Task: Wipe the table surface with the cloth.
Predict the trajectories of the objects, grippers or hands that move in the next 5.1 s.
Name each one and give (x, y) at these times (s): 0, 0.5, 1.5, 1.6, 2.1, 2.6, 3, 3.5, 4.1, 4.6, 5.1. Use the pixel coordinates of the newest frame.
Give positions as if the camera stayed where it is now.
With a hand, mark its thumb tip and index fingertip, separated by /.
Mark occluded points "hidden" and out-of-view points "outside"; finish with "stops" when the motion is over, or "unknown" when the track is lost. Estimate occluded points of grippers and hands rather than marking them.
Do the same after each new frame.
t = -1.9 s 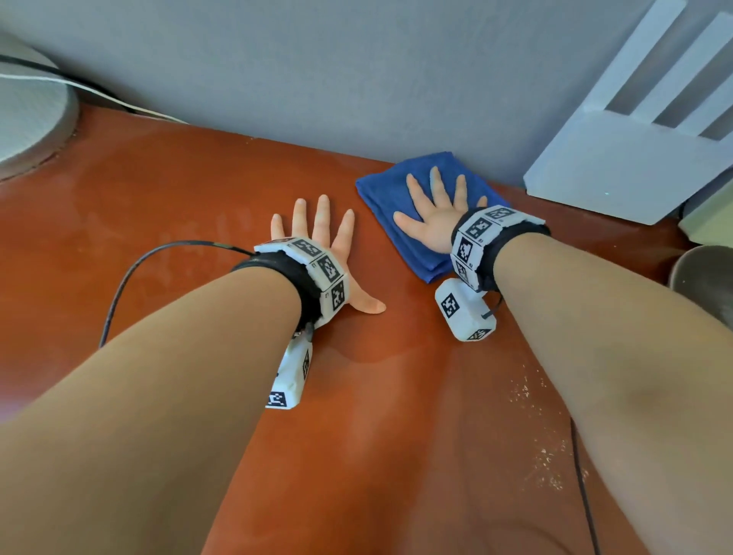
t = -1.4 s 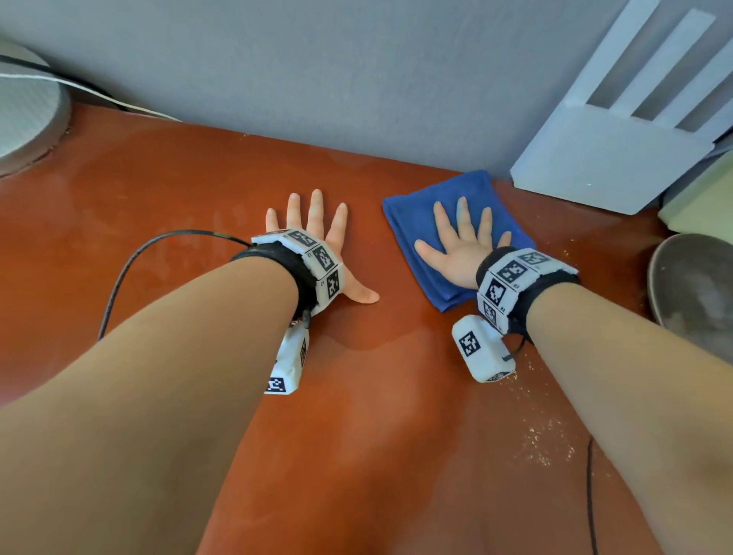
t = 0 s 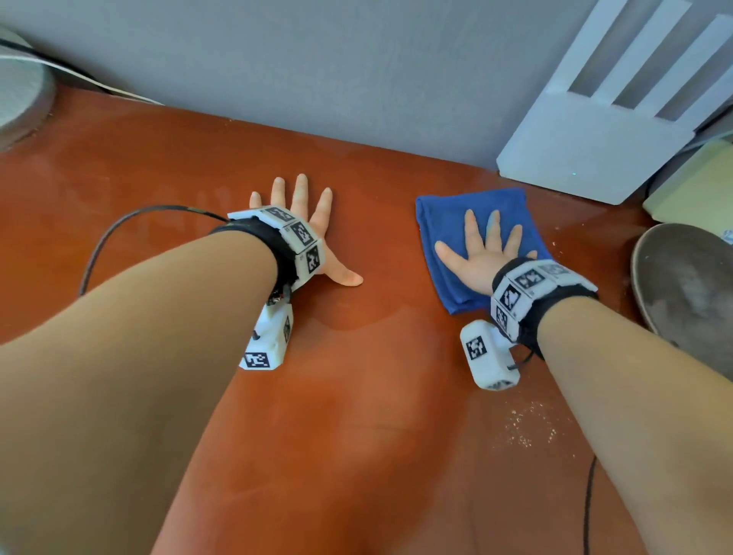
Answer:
blue cloth: (479, 246) (526, 245) (520, 275) (509, 257) (495, 230) (521, 266) (557, 238) (531, 261) (536, 291) (569, 344) (535, 368)
left hand: (363, 282)/(326, 187) (361, 282)/(325, 188) (438, 301)/(414, 214) stops
right hand: (432, 246)/(463, 217) (483, 241)/(522, 222) (473, 272)/(503, 239) (464, 258)/(490, 225) (457, 229)/(484, 195) (477, 259)/(507, 229) (519, 224)/(561, 217) (487, 247)/(524, 227) (488, 275)/(527, 253) (516, 317)/(559, 300) (493, 373)/(512, 319)

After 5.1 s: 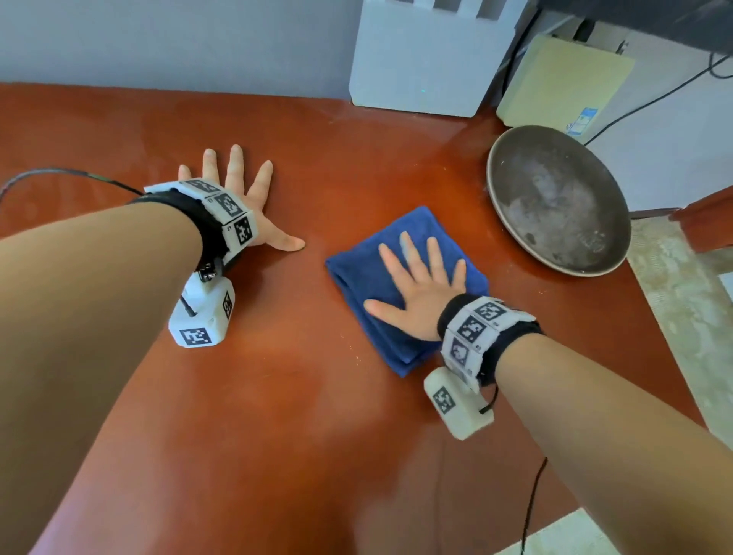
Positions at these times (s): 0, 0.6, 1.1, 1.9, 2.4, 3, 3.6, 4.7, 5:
blue cloth: (407, 286) (395, 317) (367, 321) (448, 428) (466, 364) (517, 351) (574, 371) (517, 519) (459, 545)
left hand: (305, 246)/(266, 163) (303, 248)/(268, 165) (259, 308)/(231, 227) (288, 388)/(259, 317) (355, 405)/(320, 325) (429, 378)/(372, 305) (431, 379)/(371, 305) outside outside/(315, 531)
right hand: (368, 301)/(382, 247) (354, 333)/(369, 276) (304, 335)/(339, 274) (398, 446)/(420, 373) (410, 372)/(443, 314) (470, 364)/(489, 305) (528, 375)/(545, 327) (480, 538)/(480, 473) outside/(410, 503)

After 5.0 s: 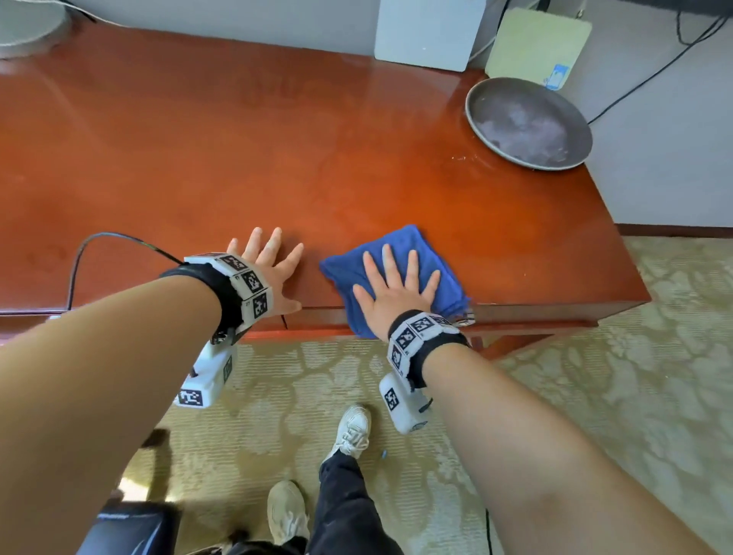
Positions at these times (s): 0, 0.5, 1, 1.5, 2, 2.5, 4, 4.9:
blue cloth: (393, 283) (491, 258) (614, 262) (497, 224) (431, 164) (459, 175) (583, 217) (591, 275)
left hand: (301, 303)/(299, 244) (430, 236)/(430, 197) (463, 230)/(457, 192) (419, 211)/(400, 157) (410, 212)/(389, 158) (410, 210)/(389, 155) (465, 212)/(450, 153) (429, 199)/(420, 169)
right hand: (355, 284)/(364, 254) (458, 249)/(471, 224) (599, 246)/(615, 239) (469, 214)/(473, 198) (404, 164)/(402, 142) (434, 170)/(446, 152) (603, 196)/(610, 206) (563, 270)/(579, 253)

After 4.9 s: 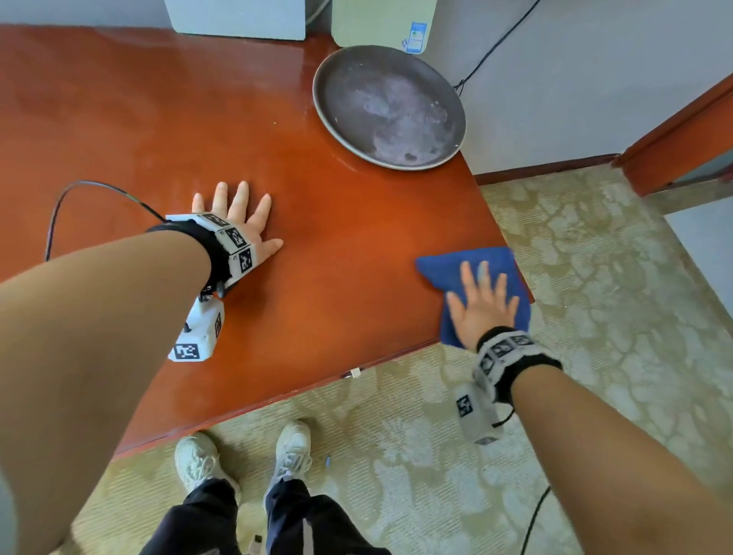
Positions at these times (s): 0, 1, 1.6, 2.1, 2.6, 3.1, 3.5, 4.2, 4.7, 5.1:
blue cloth: (476, 292) (180, 337) (164, 335) (202, 237) (228, 220) (215, 75) (280, 81) (277, 111) (265, 147) (243, 202)
left hand: (282, 236)/(266, 195) (49, 350)/(36, 299) outside (94, 178)/(71, 124) (236, 232)/(238, 185) (195, 51)/(187, 28) (282, 81)/(284, 64) (285, 118)/(293, 98) (275, 158)/(286, 132) (255, 214)/(269, 186)
right hand: (448, 292)/(463, 265) (131, 384)/(122, 336) (142, 304)/(185, 291) (219, 203)/(235, 174) (308, 213)/(319, 173) (305, 212)/(310, 171) (304, 212)/(310, 172) (304, 211)/(310, 172) (304, 212)/(311, 172) (301, 232)/(326, 193)

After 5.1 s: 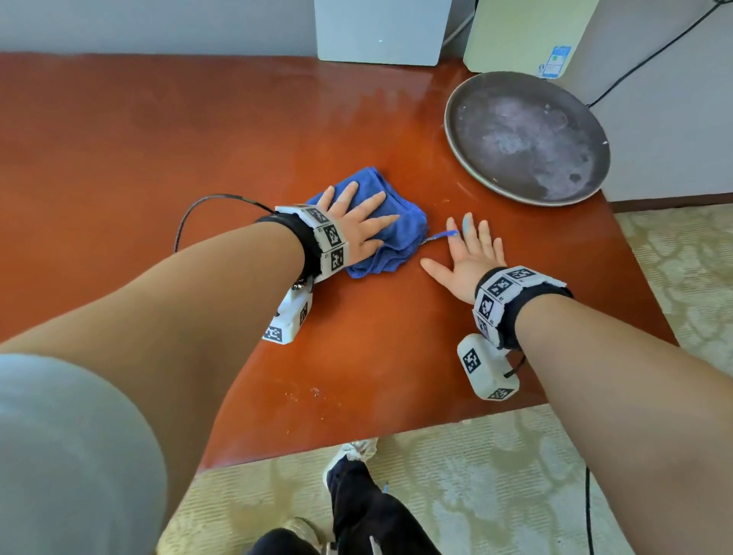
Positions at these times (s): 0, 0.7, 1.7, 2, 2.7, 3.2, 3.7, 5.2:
blue cloth: (369, 224) (297, 401) (356, 164) (428, 171) (402, 285) (358, 392) (232, 431) (187, 501)
left hand: (380, 238)/(394, 210) (317, 441)/(336, 379) (349, 144)/(359, 119) (430, 171)/(430, 154) (427, 315)/(439, 279) (385, 448)/(398, 382) (211, 428)/(244, 371) (164, 524)/(190, 458)
right hand: (421, 260)/(449, 221) (407, 329)/(427, 291) (463, 299)/(485, 251) (463, 302)/(480, 247) (467, 308)/(485, 259) (464, 370)/(478, 326) (434, 377)/(475, 341) (325, 385)/(357, 335)

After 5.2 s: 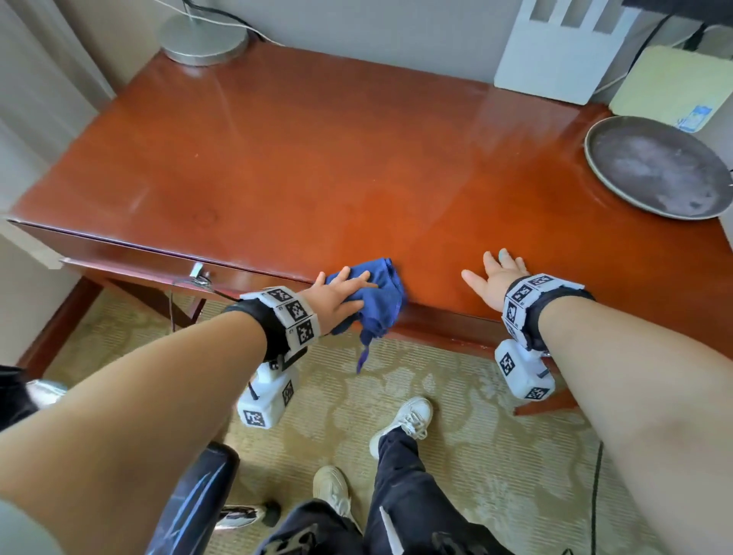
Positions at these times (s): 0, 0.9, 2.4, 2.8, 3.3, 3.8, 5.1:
blue cloth: (369, 298) (376, 160) (304, 256) (277, 153) (282, 164) (173, 142) (126, 144)
left hand: (359, 299)/(374, 277) (380, 163)/(380, 139) (295, 242)/(298, 220) (264, 145)/(270, 130) (276, 168)/(282, 148) (165, 148)/(165, 127) (107, 139)/(103, 124)
right hand: (463, 271)/(487, 254) (433, 198)/(443, 174) (384, 243)/(399, 223) (344, 167)/(355, 150) (301, 158)/(310, 138) (287, 150)/(307, 133) (288, 137)/(303, 117)

